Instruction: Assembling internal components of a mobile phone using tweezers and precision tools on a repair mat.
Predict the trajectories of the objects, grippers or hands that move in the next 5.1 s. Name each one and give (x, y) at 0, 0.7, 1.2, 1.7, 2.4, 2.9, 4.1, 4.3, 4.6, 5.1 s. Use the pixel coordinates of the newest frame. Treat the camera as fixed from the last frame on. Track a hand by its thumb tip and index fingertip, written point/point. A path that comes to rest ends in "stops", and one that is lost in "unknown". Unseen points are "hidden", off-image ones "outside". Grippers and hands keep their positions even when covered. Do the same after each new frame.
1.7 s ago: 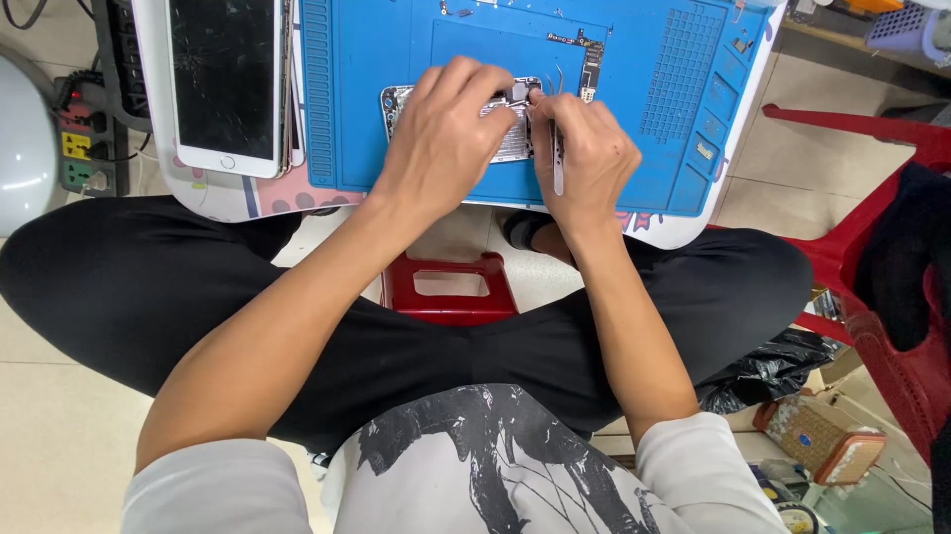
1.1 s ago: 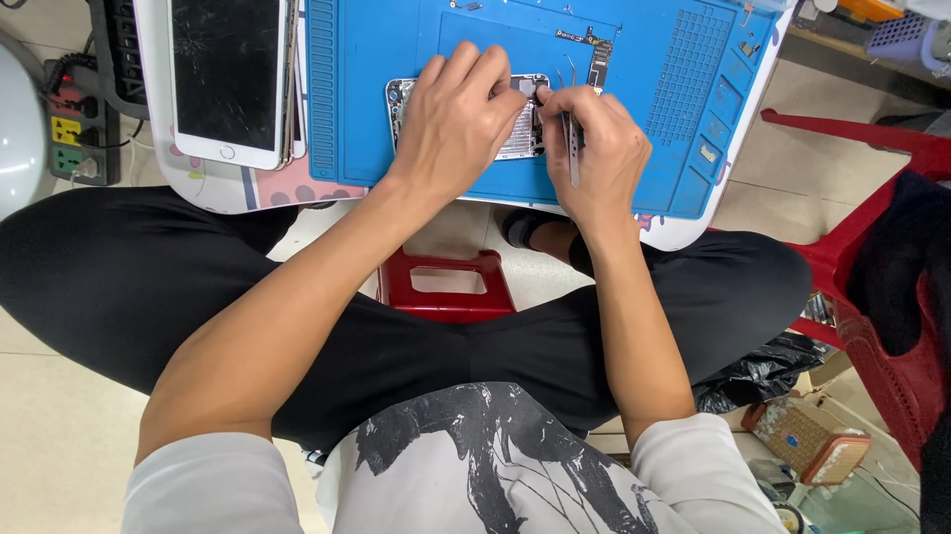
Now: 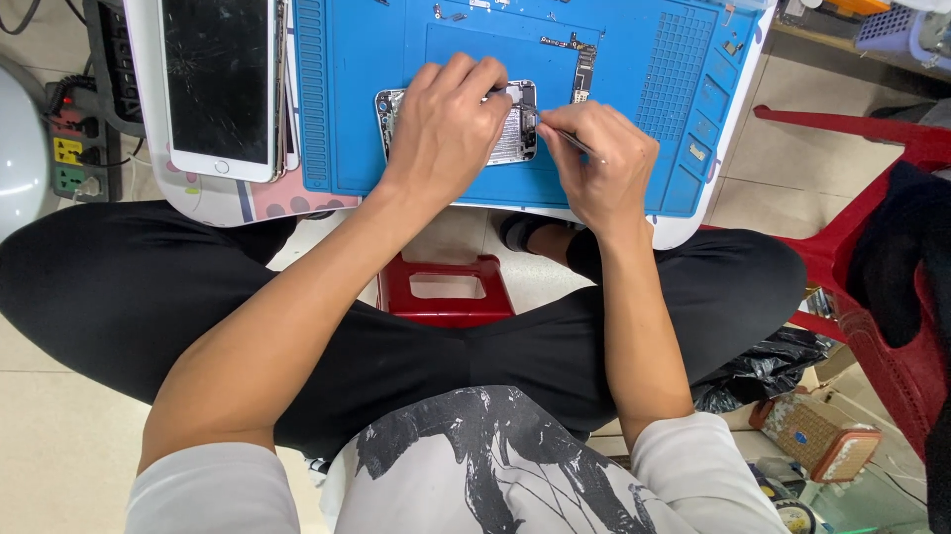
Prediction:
curved metal tweezers: (569, 138) (559, 147) (615, 125) (704, 100) (687, 90) (631, 135) (613, 140) (610, 141) (610, 140) (609, 133)
left hand: (493, 95)/(492, 108) (495, 98)/(494, 111) (491, 98)/(497, 104) (498, 103)/(517, 89) (514, 103)/(522, 86) (545, 137)/(548, 132) (538, 106)/(536, 102) (539, 106)/(535, 102) (541, 107)/(539, 101) (539, 109)/(545, 99)
right hand: (544, 118)/(545, 126) (541, 120)/(534, 130) (590, 110)/(590, 110) (685, 79)/(678, 83) (670, 69)/(658, 83) (606, 119)/(590, 139) (582, 126)/(581, 124) stops

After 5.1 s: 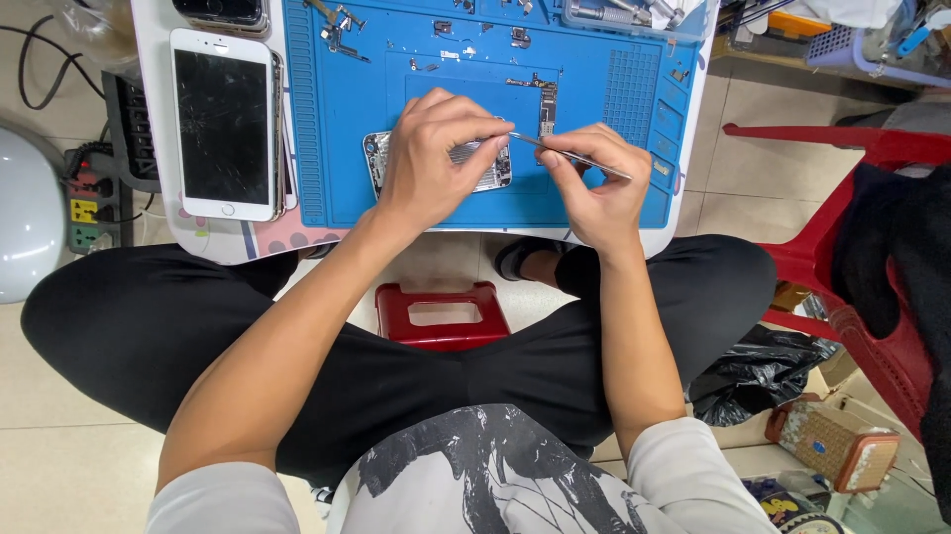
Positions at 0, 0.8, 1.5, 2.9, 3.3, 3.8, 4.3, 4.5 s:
curved metal tweezers: (571, 154) (552, 135) (541, 138) (594, 151) (579, 186) (560, 194) stops
silver precision screwdriver: hidden hidden hidden hidden hidden hidden (686, 18) (624, 45)
left hand: (508, 139)/(512, 130) (483, 137)/(491, 128) (485, 132)/(490, 132) (519, 182)/(487, 133) (513, 188)/(492, 127) stops
right hand: (544, 147)/(540, 144) (532, 133)/(529, 131) (530, 133)/(527, 131) (588, 147)/(583, 143) (589, 188)/(569, 178) (676, 13)/(672, 10) outside/(673, 2) (615, 38)/(613, 35)

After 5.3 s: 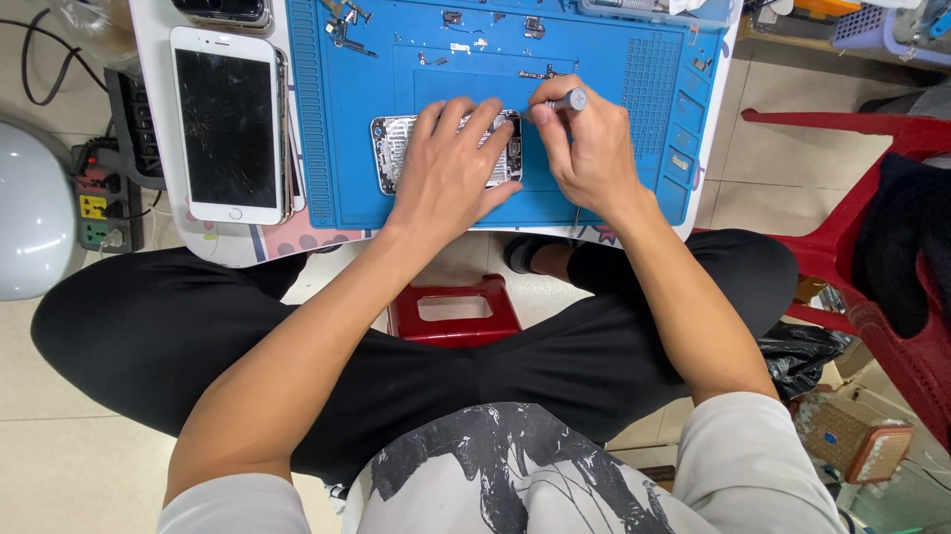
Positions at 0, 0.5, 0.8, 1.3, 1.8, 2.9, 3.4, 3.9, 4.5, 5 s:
silver precision screwdriver: (559, 102) (563, 99) (563, 101) (557, 101) (536, 92) (528, 103) (539, 103) (546, 109) (595, 91) outside
left hand: (520, 185)/(504, 123) (519, 186)/(504, 123) (518, 186)/(504, 125) (519, 186)/(501, 124) (518, 186)/(499, 129) (519, 184)/(500, 125) (518, 185)/(501, 125) (507, 189)/(472, 110) (504, 187)/(470, 121) (507, 189)/(480, 117)
right hand: (543, 104)/(536, 109) (545, 101)/(538, 108) (543, 101)/(536, 108) (527, 101)/(531, 99) (539, 81)/(542, 77) (537, 80)/(520, 67) (516, 85)/(524, 71) (521, 92)/(528, 81) (568, 77)/(583, 52) outside

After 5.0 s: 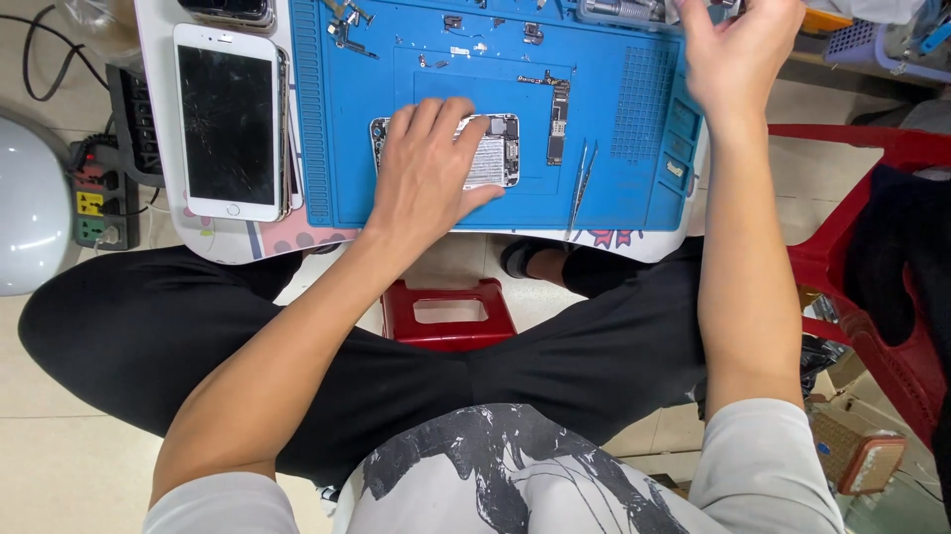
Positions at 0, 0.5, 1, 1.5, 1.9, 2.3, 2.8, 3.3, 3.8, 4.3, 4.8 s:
curved metal tweezers: (582, 187) (582, 187) (581, 195) (577, 178) (539, 176) (534, 167) (548, 146) (531, 167) (520, 175) stops
left hand: (505, 192)/(480, 120) (477, 135)/(486, 128) (480, 130)/(488, 129) (480, 131)/(475, 134) (475, 127)/(479, 136) (482, 129)/(483, 127) (475, 126)/(469, 134) (469, 126)/(466, 138) stops

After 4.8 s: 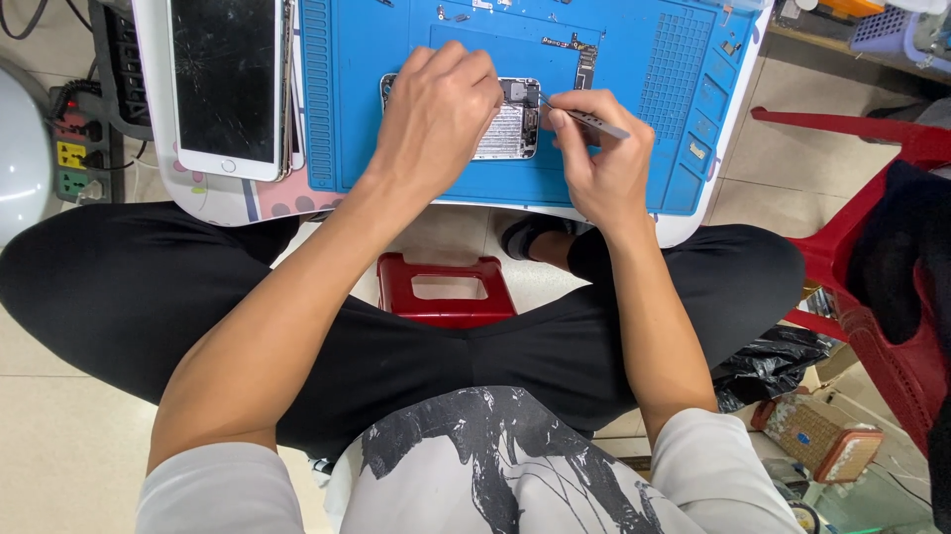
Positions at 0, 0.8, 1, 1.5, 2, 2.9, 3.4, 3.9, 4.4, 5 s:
curved metal tweezers: (585, 119) (563, 116) (564, 116) (571, 111) (581, 106) stops
left hand: (485, 88)/(478, 106) (490, 86)/(485, 98) (491, 85)/(486, 97) (494, 89)/(494, 94) (486, 91)/(496, 104) (489, 82)/(494, 106) (494, 76)/(499, 99) (491, 75)/(498, 96) (481, 86)/(481, 110) (470, 84)/(477, 103)
right hand: (558, 111)/(553, 104) (544, 110)/(543, 109) (546, 110)/(543, 112) (552, 106)/(545, 116) (559, 102)/(555, 129) (560, 102)/(550, 118) stops

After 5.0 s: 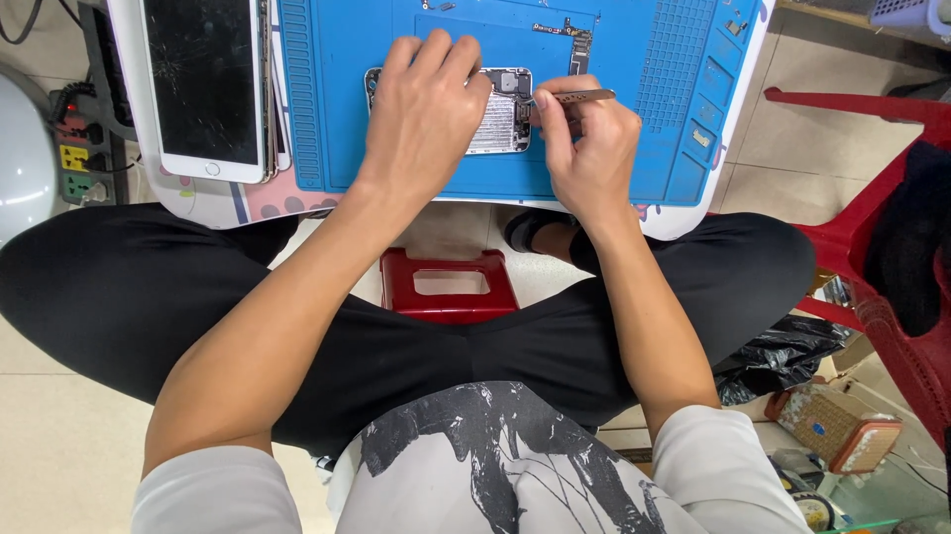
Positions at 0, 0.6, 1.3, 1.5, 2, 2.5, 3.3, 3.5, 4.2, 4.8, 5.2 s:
curved metal tweezers: (566, 96) (566, 97) (565, 99) (553, 100) (553, 103) (553, 103) (558, 93) (557, 93) (569, 97) (573, 95) (550, 82)
left hand: (456, 76)/(464, 97) (455, 84)/(462, 107) (491, 82)/(478, 91) (489, 80)/(476, 91) (483, 78)/(471, 94) (491, 84)/(474, 90) (496, 80)/(483, 87) (498, 80)/(489, 80) (508, 88)/(504, 61) stops

